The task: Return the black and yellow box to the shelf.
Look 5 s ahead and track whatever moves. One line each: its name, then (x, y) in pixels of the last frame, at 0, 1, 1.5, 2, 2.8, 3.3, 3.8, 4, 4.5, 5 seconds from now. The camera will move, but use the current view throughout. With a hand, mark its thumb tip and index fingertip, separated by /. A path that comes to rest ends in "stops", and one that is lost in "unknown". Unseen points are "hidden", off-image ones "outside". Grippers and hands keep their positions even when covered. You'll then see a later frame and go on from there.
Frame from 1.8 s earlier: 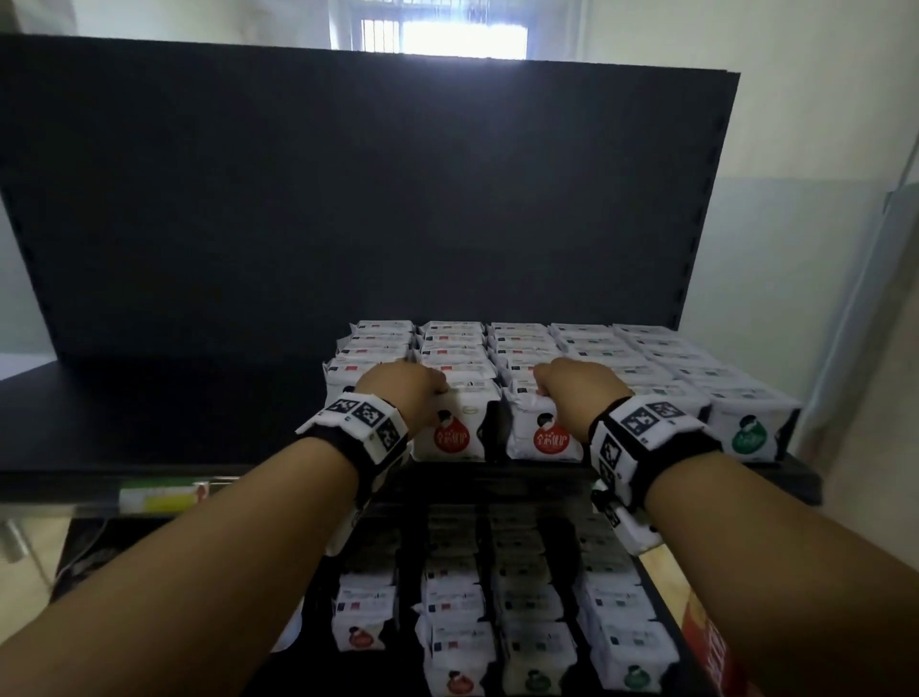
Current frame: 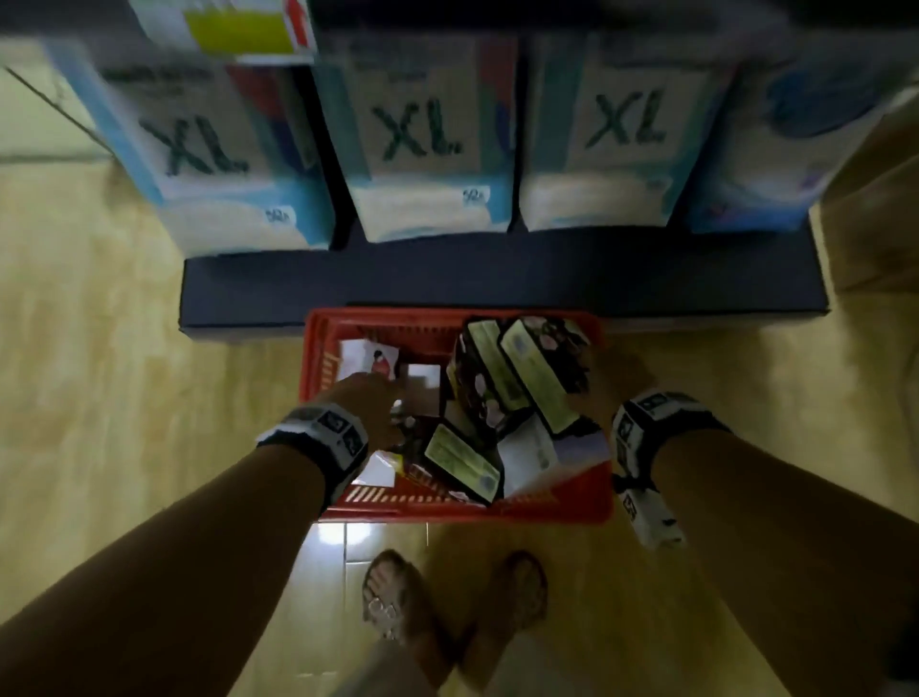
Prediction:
black and yellow floral pack: (451, 460) (349, 381) hidden hidden hidden hidden hidden hidden hidden hidden
black and yellow floral pack: (549, 369) (554, 301) hidden hidden hidden hidden hidden hidden hidden hidden
left hand: (405, 434)/(408, 391) (303, 441)/(298, 299) unknown
right hand: (563, 393)/(583, 349) (546, 318)/(552, 200) unknown

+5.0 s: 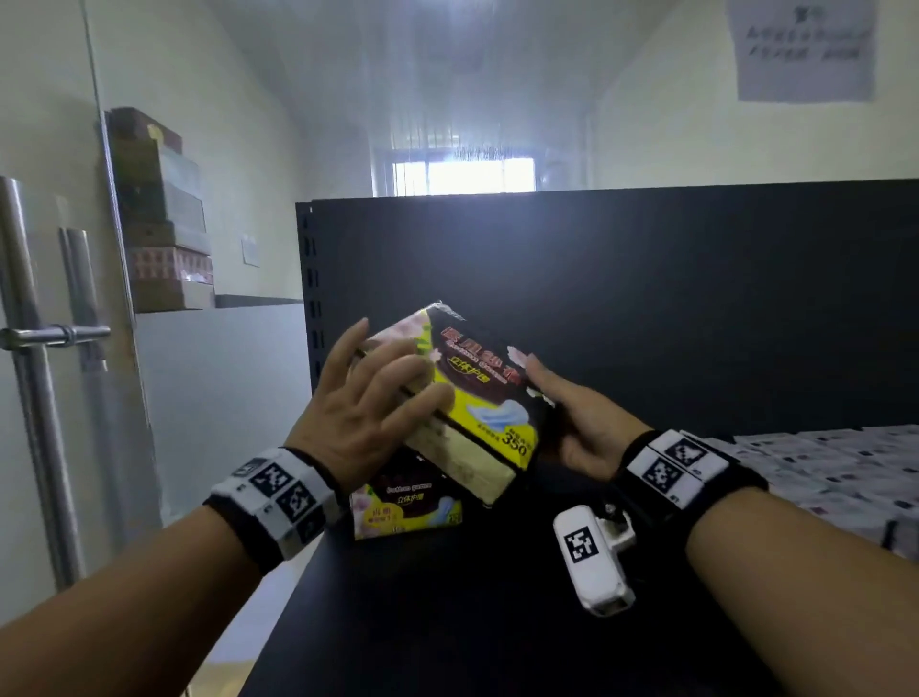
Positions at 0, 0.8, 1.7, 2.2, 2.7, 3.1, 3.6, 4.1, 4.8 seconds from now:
black and yellow floral pack: (406, 503) (406, 503) (416, 448) (408, 449) (403, 442) stops
black and yellow floral pack: (462, 400) (423, 519) (430, 534) (436, 532) (417, 527) (408, 521) (367, 485) stops
left hand: (419, 404)/(443, 378) (374, 507)/(387, 446) (378, 454)/(384, 427) (374, 451)/(375, 404) (370, 497)/(380, 465) (367, 495)/(380, 470) (560, 506)/(540, 483) outside outside
right hand: (527, 348)/(494, 363) (444, 496)/(434, 430) (461, 530)/(451, 450) (459, 530)/(449, 456) (439, 521)/(425, 447) (449, 527)/(453, 436) (608, 564)/(619, 564) outside outside

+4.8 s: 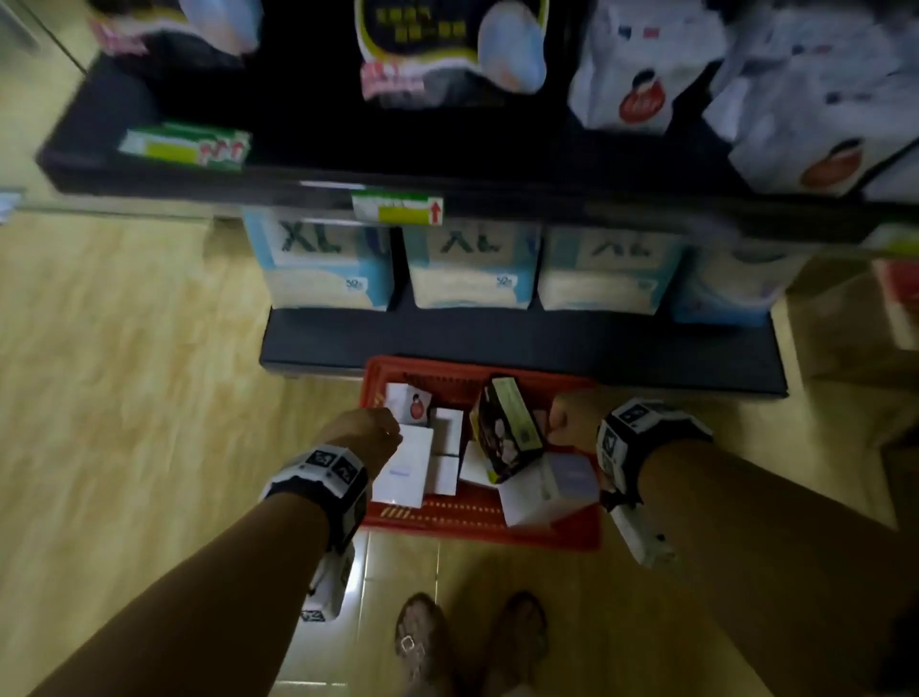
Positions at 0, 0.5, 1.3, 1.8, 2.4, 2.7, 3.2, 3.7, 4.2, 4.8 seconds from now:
small white package with red drop logo: (408, 404) (408, 404) (420, 411) (401, 407) (369, 304) hidden hidden hidden hidden hidden
black and yellow floral pack: (505, 427) (500, 427) (501, 429) (501, 424) (546, 317) outside hidden hidden hidden hidden
left hand: (397, 434)/(396, 435) (393, 442)/(387, 430) (414, 417)/(404, 370) (410, 417)/(372, 376) (342, 273)/(349, 266) unknown
right hand: (549, 431)/(560, 435) (491, 432)/(521, 392) (492, 430)/(523, 383) (498, 427)/(530, 399) (579, 308)/(568, 252) unknown

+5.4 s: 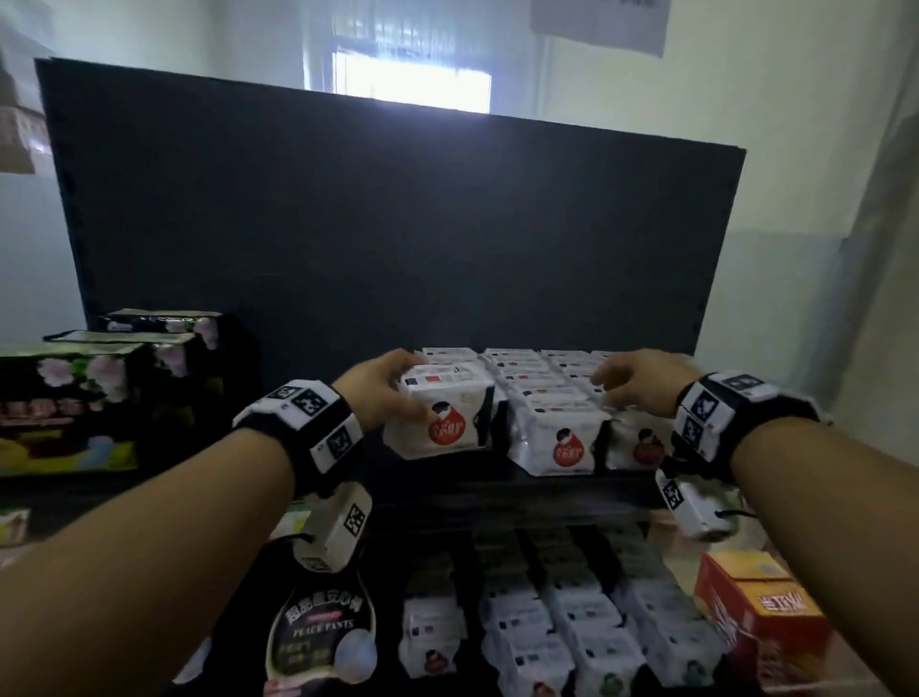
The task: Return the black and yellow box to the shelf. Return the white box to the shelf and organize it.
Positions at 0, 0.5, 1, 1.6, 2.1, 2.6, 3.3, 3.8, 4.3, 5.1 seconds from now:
small white package with red drop logo: (442, 412) (483, 438) (487, 442) (449, 429) stops
white box with lavender top: outside outside outside outside outside outside outside outside outside (357, 503)
white box with lavender top: outside outside outside outside outside outside outside outside outside (101, 555)
left hand: (435, 417)/(431, 375) (464, 441)/(458, 392) (473, 443)/(464, 398) (330, 467)/(334, 468) outside outside outside outside outside (105, 508)/(133, 386)
right hand: (601, 399)/(591, 385) (587, 422)/(565, 395) (584, 427)/(560, 411) (419, 458)/(433, 474) outside outside outside outside outside (357, 475)/(356, 405)

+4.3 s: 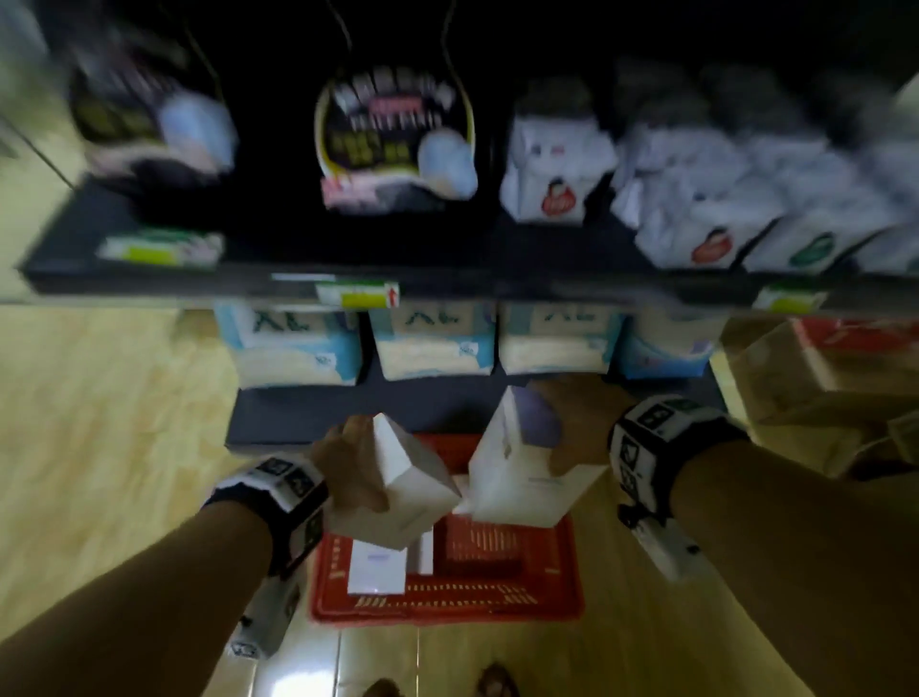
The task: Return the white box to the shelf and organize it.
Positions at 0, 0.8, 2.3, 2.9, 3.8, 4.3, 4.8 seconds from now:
white box with lavender top: (528, 460) hidden hidden hidden outside outside outside
white box with lavender top: (398, 484) hidden hidden hidden outside outside outside

